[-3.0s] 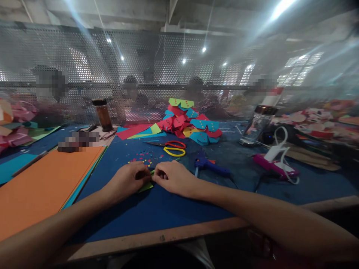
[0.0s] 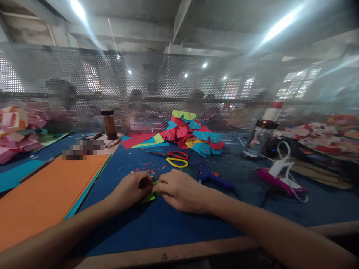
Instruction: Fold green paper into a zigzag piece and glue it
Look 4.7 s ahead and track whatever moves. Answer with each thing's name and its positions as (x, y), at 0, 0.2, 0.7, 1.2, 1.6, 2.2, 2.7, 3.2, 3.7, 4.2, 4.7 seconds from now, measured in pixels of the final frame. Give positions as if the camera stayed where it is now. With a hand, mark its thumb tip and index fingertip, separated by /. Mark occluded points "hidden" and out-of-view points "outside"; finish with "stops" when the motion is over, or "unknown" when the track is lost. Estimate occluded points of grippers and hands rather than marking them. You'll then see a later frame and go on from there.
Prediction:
left hand: (152, 188)/(151, 188) (153, 187)/(151, 188) (154, 188)/(152, 189) (154, 187)/(152, 188) (152, 187)/(152, 188) (151, 187)/(152, 188) (151, 187)/(152, 188) (151, 188)/(151, 190) (149, 187)/(150, 189) (146, 185)/(149, 184) (146, 181)/(150, 180)
right hand: (162, 195)/(156, 194) (164, 195)/(157, 197) (167, 195)/(164, 201) (168, 193)/(161, 199) (165, 194)/(156, 194) (165, 193)/(158, 197) (166, 193)/(156, 194) (169, 195)/(162, 201) (167, 189)/(161, 192) (164, 180)/(165, 179) (163, 179)/(163, 182)

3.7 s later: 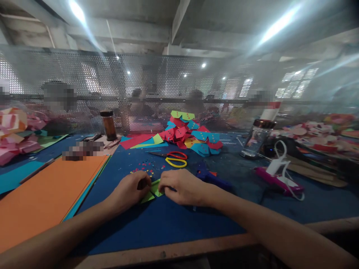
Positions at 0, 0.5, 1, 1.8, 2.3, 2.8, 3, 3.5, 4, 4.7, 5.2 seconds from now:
left hand: (148, 187)/(149, 188) (145, 185)/(148, 184) (145, 181)/(149, 180) (148, 197)/(150, 190) (148, 189)/(148, 194) (147, 188)/(150, 192) (146, 187)/(149, 191) (147, 187)/(147, 191) (147, 187)/(147, 191) (145, 188)/(148, 191) (145, 190)/(147, 193)
right hand: (166, 188)/(160, 192) (163, 179)/(164, 179) (162, 179)/(162, 182) (164, 181)/(162, 183) (163, 183)/(161, 184) (162, 184)/(157, 184) (161, 183)/(155, 186) (156, 187)/(153, 183) stops

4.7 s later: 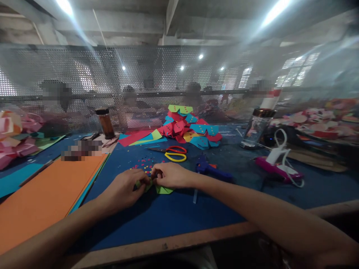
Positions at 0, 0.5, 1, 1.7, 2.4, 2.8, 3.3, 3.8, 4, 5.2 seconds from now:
left hand: (145, 184)/(148, 187) (145, 186)/(148, 189) (143, 186)/(146, 191) (145, 186)/(149, 190) (146, 186)/(148, 192) (147, 187)/(151, 191) (147, 187)/(149, 192) (143, 187)/(148, 192) (139, 187)/(148, 192) (134, 190)/(146, 196)
right hand: (157, 182)/(153, 178) (157, 182)/(152, 179) (154, 184)/(153, 179) (150, 185)/(152, 179) (155, 183)/(153, 179) (157, 181)/(153, 179) (155, 183)/(153, 179) (151, 186)/(152, 179) (153, 186)/(152, 179) (156, 183)/(152, 180)

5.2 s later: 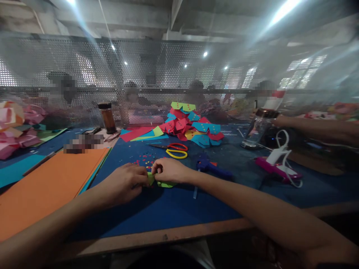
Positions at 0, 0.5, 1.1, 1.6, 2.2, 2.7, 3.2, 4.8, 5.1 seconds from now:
folded lime green paper: (155, 181) (155, 180) (155, 181) (155, 180) (157, 180) (155, 166) (152, 163) (148, 171) (148, 172)
left hand: (136, 184)/(148, 189) (136, 183)/(148, 189) (137, 182)/(148, 188) (137, 182)/(151, 185) (139, 181)/(148, 188) (139, 161)/(142, 161) (151, 164)/(153, 166) (149, 161)/(151, 172) (149, 159)/(149, 172)
right hand: (158, 178)/(153, 175) (158, 177)/(153, 174) (154, 180)/(153, 174) (159, 174)/(155, 174) (158, 175)/(159, 175) (159, 162)/(160, 162) (155, 155)/(158, 157) (149, 167)/(156, 166) (148, 170)/(156, 168)

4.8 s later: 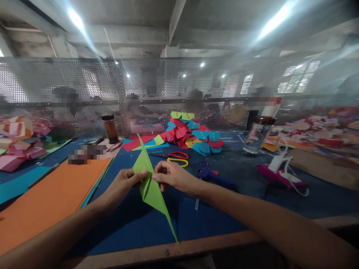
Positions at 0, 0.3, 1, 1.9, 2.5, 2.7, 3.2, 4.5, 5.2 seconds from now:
folded lime green paper: (149, 182) (148, 183) (149, 190) (151, 199) (150, 202) (150, 201) (150, 202) (155, 203) (153, 204)
left hand: (149, 171)/(152, 182) (149, 169)/(149, 182) (160, 168)/(156, 175) (162, 172)/(159, 182) (159, 176)/(156, 184) (157, 176)/(157, 182) (156, 174)/(159, 181) (159, 171)/(156, 174) (157, 174)/(153, 180)
right hand: (149, 178)/(156, 176) (148, 180)/(156, 178) (156, 162)/(158, 164) (155, 172)/(158, 171) (156, 172)/(157, 171) (157, 172)/(156, 172) (158, 174)/(153, 174) (156, 171)/(158, 173) (155, 173)/(158, 177)

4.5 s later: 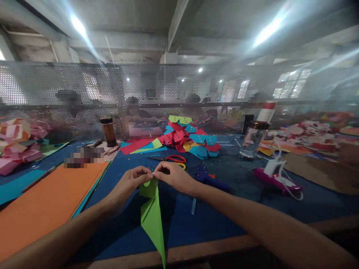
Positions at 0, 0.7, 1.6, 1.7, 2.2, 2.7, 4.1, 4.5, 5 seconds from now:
folded lime green paper: (151, 207) (149, 208) (151, 204) (149, 203) (149, 202) (149, 207) (149, 198) (148, 195) (148, 192)
left hand: (155, 175)/(153, 178) (153, 177)/(150, 184) (152, 173)/(148, 184) (151, 172)/(147, 183) (150, 171)/(145, 181) (152, 172)/(147, 179) (147, 164)/(141, 176) (146, 163)/(146, 175) (146, 164)/(148, 174)
right hand: (153, 174)/(155, 176) (151, 177)/(155, 181) (150, 177)/(157, 183) (149, 179)/(157, 185) (148, 182)/(157, 187) (147, 189)/(155, 191) (148, 188)/(157, 192) (148, 186)/(157, 190) (149, 183)/(157, 187)

